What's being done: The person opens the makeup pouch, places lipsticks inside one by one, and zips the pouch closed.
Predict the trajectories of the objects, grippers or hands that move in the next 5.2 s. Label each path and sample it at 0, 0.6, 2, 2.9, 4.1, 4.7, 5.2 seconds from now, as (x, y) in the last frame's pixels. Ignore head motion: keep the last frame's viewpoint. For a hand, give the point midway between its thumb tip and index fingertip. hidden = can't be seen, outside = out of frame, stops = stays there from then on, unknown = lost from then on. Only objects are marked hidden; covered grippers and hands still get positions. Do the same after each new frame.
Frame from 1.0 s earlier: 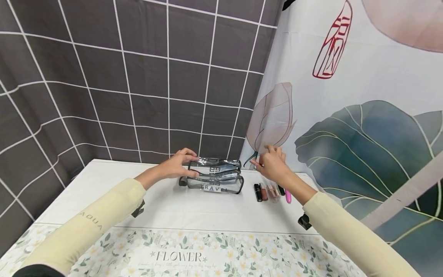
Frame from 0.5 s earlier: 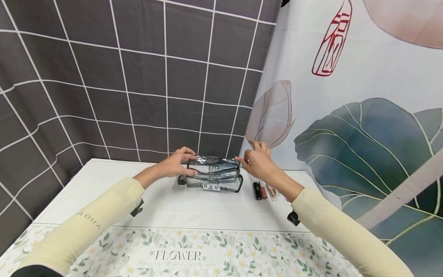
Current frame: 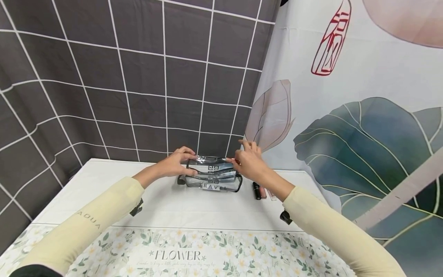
slim rose-brown lipstick: (230, 160) (220, 161) hidden hidden hidden hidden hidden
right hand: (238, 165) (227, 166) (219, 165) (229, 163) (252, 169) (260, 174) (269, 178)

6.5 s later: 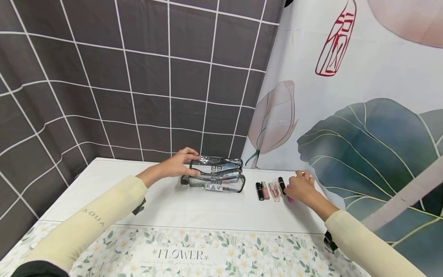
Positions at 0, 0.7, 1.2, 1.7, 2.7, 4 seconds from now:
bright pink lipstick: (289, 197) (288, 189) (288, 186) (288, 184) (277, 168) (245, 156)
right hand: (294, 193) (295, 196) (294, 198) (295, 191) (285, 178) (255, 163)

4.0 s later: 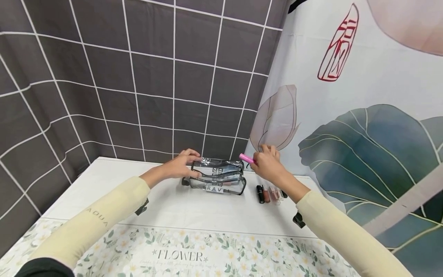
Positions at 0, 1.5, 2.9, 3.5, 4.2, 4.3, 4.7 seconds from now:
bright pink lipstick: (246, 158) (219, 164) (224, 185) stops
right hand: (256, 165) (228, 165) (241, 162) (254, 163) (266, 172) (267, 174) (276, 181)

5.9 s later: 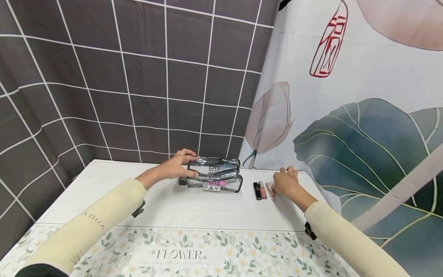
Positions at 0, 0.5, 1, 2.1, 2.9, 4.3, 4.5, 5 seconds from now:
black lipstick with gold band: hidden hidden (283, 181) (281, 178) (263, 165) (232, 157) (229, 160) hidden
right hand: (281, 186) (285, 188) (291, 187) (292, 186) (276, 173) (242, 159) (236, 160) (224, 165)

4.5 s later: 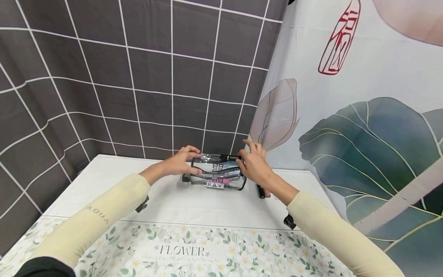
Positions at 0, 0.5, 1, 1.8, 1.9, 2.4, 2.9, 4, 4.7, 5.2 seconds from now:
clear lip gloss tube with silver cap: hidden hidden hidden hidden hidden hidden (280, 185) (282, 184) (282, 176) (274, 164)
right hand: (240, 159) (228, 163) (230, 160) (274, 174) (279, 181) (285, 188) (288, 188) (290, 191) (290, 184) (283, 170)

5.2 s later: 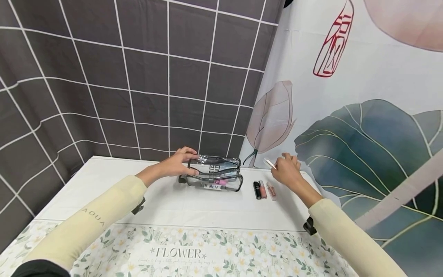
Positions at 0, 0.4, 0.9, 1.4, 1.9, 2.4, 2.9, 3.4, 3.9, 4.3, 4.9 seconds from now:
clear lip gloss tube with silver cap: (271, 165) (259, 159) (243, 153) (229, 153) (220, 160) (221, 165) hidden hidden hidden hidden hidden
right hand: (279, 170) (268, 165) (253, 158) (237, 156) (226, 162) (228, 165) (235, 161) (254, 164) (272, 184) (278, 191) (278, 192)

